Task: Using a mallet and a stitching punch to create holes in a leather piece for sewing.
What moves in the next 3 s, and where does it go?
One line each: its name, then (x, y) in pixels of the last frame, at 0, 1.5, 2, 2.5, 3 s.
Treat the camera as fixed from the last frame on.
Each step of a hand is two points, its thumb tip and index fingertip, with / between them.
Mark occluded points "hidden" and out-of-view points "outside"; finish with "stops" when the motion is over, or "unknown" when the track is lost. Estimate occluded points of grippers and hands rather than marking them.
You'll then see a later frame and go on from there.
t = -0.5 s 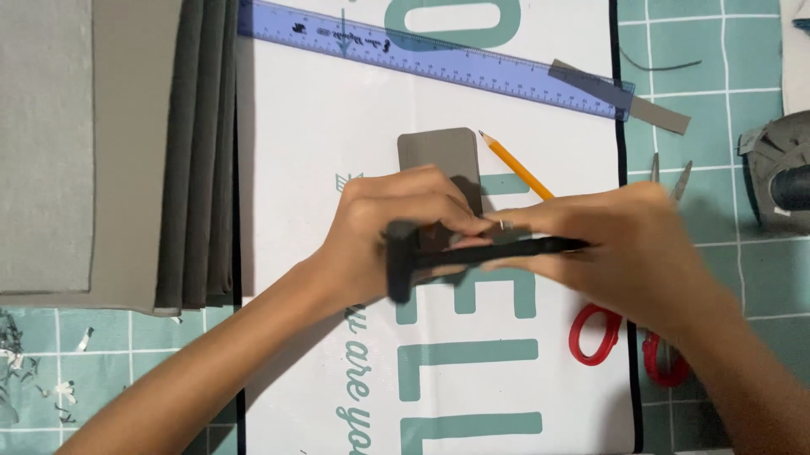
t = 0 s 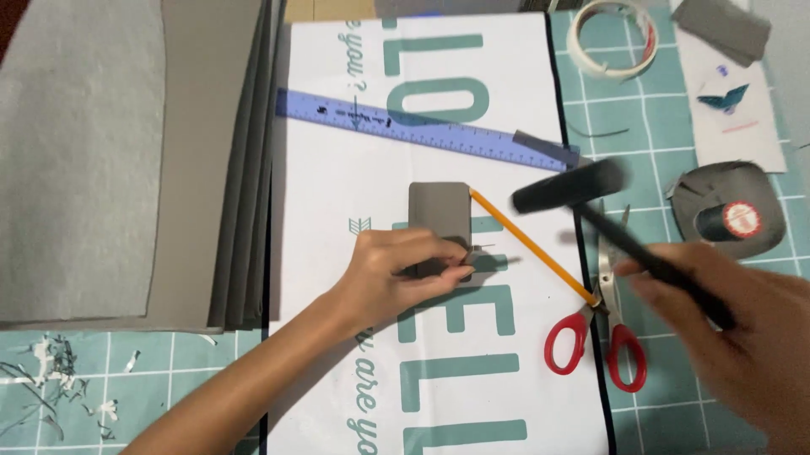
black mallet: (623, 240) (677, 256) (622, 272) (561, 277) (559, 284)
right hand: (649, 280)/(622, 265) (677, 335)/(656, 314) (660, 341)/(641, 326) (639, 351)/(634, 362) (636, 349)/(642, 354)

